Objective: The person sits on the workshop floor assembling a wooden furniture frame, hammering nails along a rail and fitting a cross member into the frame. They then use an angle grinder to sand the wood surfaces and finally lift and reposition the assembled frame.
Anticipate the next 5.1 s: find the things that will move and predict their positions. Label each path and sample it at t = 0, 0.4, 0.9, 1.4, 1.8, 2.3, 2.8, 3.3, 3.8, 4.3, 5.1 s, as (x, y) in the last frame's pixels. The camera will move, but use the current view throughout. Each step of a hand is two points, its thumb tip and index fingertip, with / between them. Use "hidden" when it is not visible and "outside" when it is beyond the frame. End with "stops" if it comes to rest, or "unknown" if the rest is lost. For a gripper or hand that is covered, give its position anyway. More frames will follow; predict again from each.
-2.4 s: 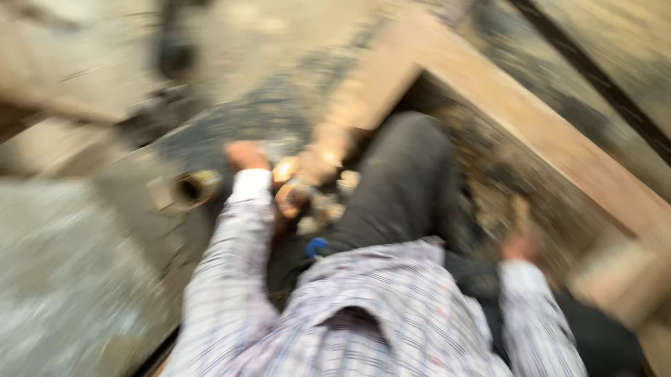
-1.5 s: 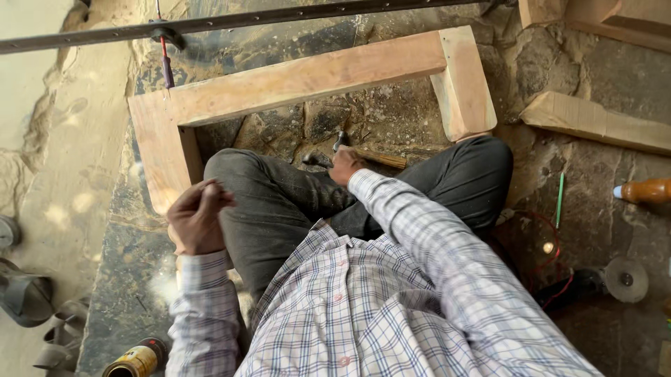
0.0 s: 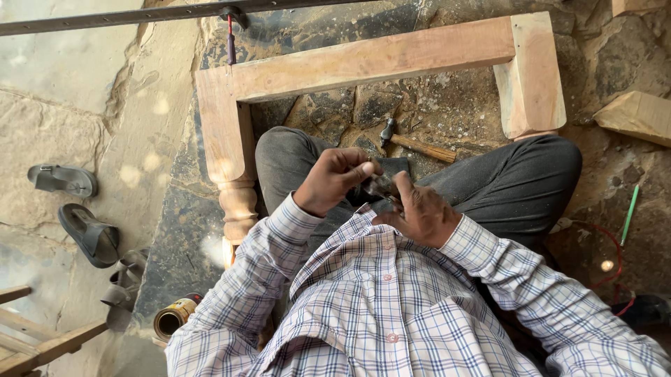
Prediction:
wooden-handled hammer: (416, 146) (416, 146) (416, 146) (416, 146) (416, 146) (413, 128) (633, 83) (623, 27) outside outside outside
metal pincers: (386, 190) (384, 189) (380, 186) (395, 185) (380, 164) (391, 154) stops
small nail: (371, 174) (347, 150) (372, 165) (381, 132) (387, 110) (393, 86) (459, 58) (509, 36) stops
left hand: (373, 166)/(377, 174) (359, 156)/(371, 158) (354, 163)/(367, 162) (383, 180)/(386, 181) (359, 154)/(359, 143) (388, 89)/(387, 90) (505, 41)/(507, 37) (504, 36)/(510, 35) (505, 38)/(505, 39) (458, 31)/(472, 20) (453, 34)/(439, 40)
right hand: (378, 216)/(392, 194) (378, 200)/(379, 195) (372, 198)/(374, 188) (381, 188)/(377, 182) (366, 147)/(376, 134) (402, 151)/(394, 142) (595, 123)/(600, 122) (577, 84)/(599, 61) (552, 58)/(573, 28) (577, 62)/(612, 30) (580, 63)/(601, 32)

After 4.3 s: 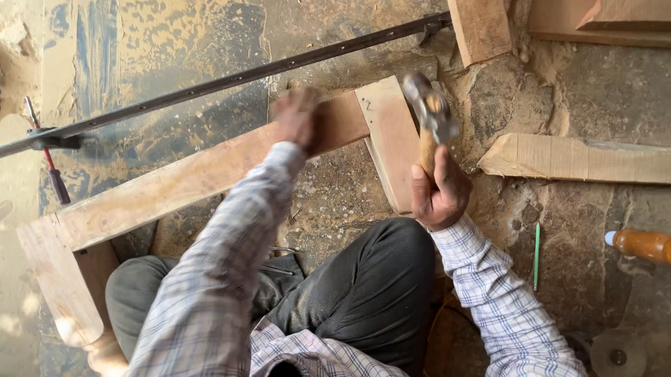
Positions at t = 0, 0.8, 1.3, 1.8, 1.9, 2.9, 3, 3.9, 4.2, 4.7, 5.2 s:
wooden-handled hammer: (429, 141) (413, 118) (470, 136) (478, 183) (391, 126) (382, 122) (445, 129) (434, 114) (385, 128) (388, 134) (345, 173)
left hand: (312, 106)/(324, 92) (307, 110)/(299, 113) (307, 110)/(298, 110) (309, 109)/(300, 112) (308, 104)/(300, 104) (306, 108)/(297, 97) (307, 113)/(301, 107) (306, 107)/(296, 107) (303, 112)/(297, 94) (307, 106)/(297, 105) (244, 142)/(229, 127)
right hand: (412, 165)/(432, 137) (415, 168)/(423, 136) (422, 166)/(424, 149) (418, 177)/(419, 161) (399, 162)/(400, 147) (404, 172)/(407, 138) (426, 184)/(435, 152) (425, 171)/(435, 147) (396, 163)/(397, 128) (394, 166)/(396, 135) (322, 218)/(315, 192)

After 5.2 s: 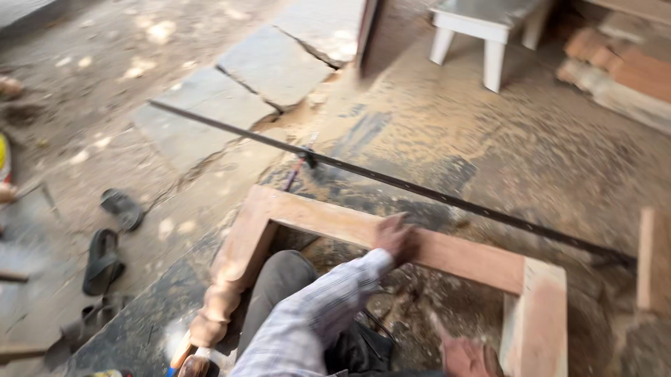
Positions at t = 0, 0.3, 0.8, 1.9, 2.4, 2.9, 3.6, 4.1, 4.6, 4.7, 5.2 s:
wooden frame with turned legs: (393, 237) (392, 243) (372, 241) (395, 228) (407, 215) (419, 202) (407, 227) (412, 239) (404, 243) (408, 241) (395, 250)
wooden-handled hammer: (486, 318) (453, 317) stops
left hand: (411, 239)/(410, 223) (297, 223)/(274, 226) (264, 210)/(248, 215) (260, 190)/(263, 201) unknown
right hand: (434, 342)/(438, 315) (485, 277)/(475, 290) (548, 289)/(526, 282) (500, 361)/(511, 349) outside outside outside outside outside outside outside

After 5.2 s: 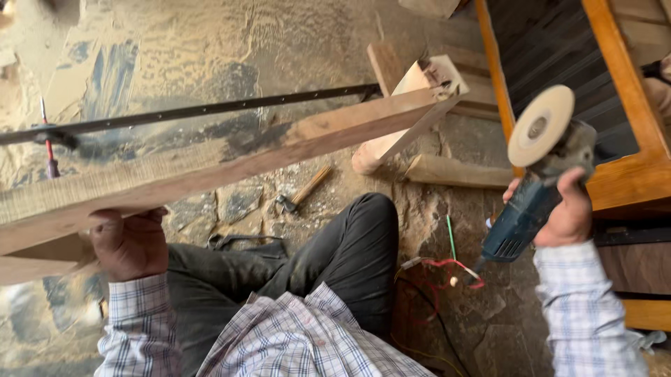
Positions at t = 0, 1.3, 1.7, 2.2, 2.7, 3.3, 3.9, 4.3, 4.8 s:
wooden frame with turned legs: (231, 162) (243, 162) (240, 160) (242, 160) (234, 160) (208, 166) (224, 163) (231, 158) (228, 154)
angle grinder with orange disc: (537, 188) (472, 70) (471, 55) (484, 55) (451, 110) (372, 114) (504, 96) (520, 106) (497, 91)
left hand: (101, 215)/(116, 205) (99, 219)/(122, 203) (100, 219)/(119, 196) (98, 215)/(117, 196) (100, 224)/(102, 200) (115, 212)/(118, 204) (103, 219)/(110, 208) (89, 220)/(111, 200) (90, 212)/(114, 199)
right hand: (572, 178)/(527, 165) (460, 87)/(495, 65) (458, 79)/(490, 57) (465, 79)/(500, 56) (442, 135)/(474, 108) (367, 142)/(401, 101) (487, 117)/(520, 100) (503, 127)/(544, 107) (481, 108)/(513, 89)

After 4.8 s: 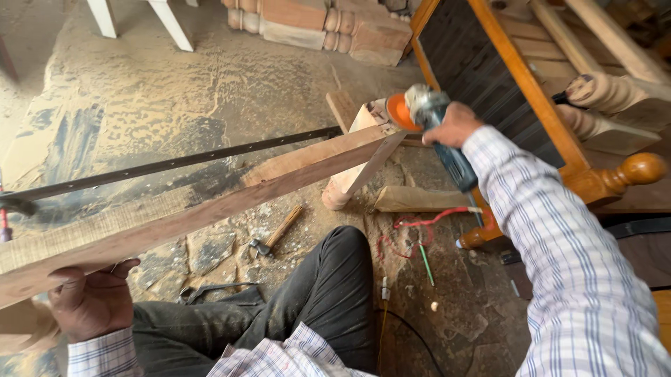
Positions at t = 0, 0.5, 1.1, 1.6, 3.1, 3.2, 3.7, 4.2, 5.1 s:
wooden frame with turned legs: (199, 203) (172, 218) (218, 194) (198, 198) (169, 216) (166, 215) (168, 207) stops
angle grinder with orange disc: (436, 126) (396, 148) (172, 203) (260, 172) (14, 237) (42, 225) outside outside outside
left hand: (59, 273)/(83, 258) (97, 268)/(97, 269) (107, 250)/(116, 243) (109, 250)/(113, 247) (122, 236)/(125, 224) (123, 236)/(126, 224) (126, 232)/(127, 221) (123, 234)/(134, 227) (123, 234)/(130, 222)
right hand: (425, 141)/(450, 123) (391, 172)/(412, 152) (177, 235)/(198, 193) (258, 201)/(281, 168) (44, 268)/(63, 208) (66, 262)/(70, 197) outside outside outside

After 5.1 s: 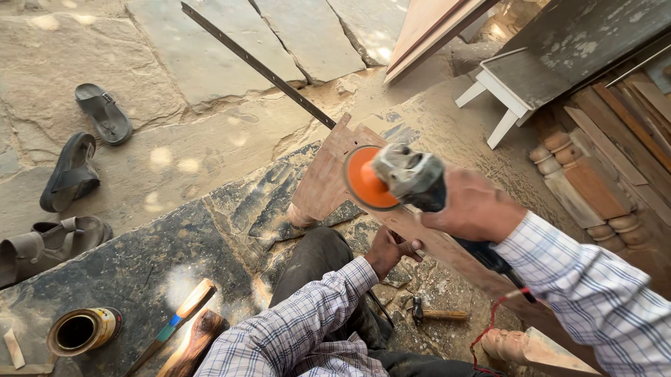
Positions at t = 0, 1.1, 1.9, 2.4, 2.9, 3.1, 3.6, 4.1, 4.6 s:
wooden frame with turned legs: (461, 254) (467, 255) (468, 257) (464, 255) (462, 260) (462, 259) (476, 270) (477, 276) (471, 268)
angle grinder with orange disc: (425, 192) (390, 116) (409, 160) (448, 207) (470, 234) (446, 219) (517, 278) (465, 239) (512, 295)
left hand: (419, 241)/(421, 236) (421, 241)/(420, 238) (423, 239)/(421, 229) (421, 242)/(424, 235) (422, 244)/(425, 238) (418, 246)/(420, 237) (415, 250)/(415, 244) (414, 251)/(416, 241) (412, 250)/(413, 247)
right hand: (425, 217)/(437, 190) (387, 148)/(409, 120) (405, 190)/(421, 161) (442, 231)/(462, 194) (453, 254)/(469, 217) (435, 242)/(457, 208) (496, 295)/(524, 270) (443, 262)/(488, 241) (491, 312)/(531, 291)

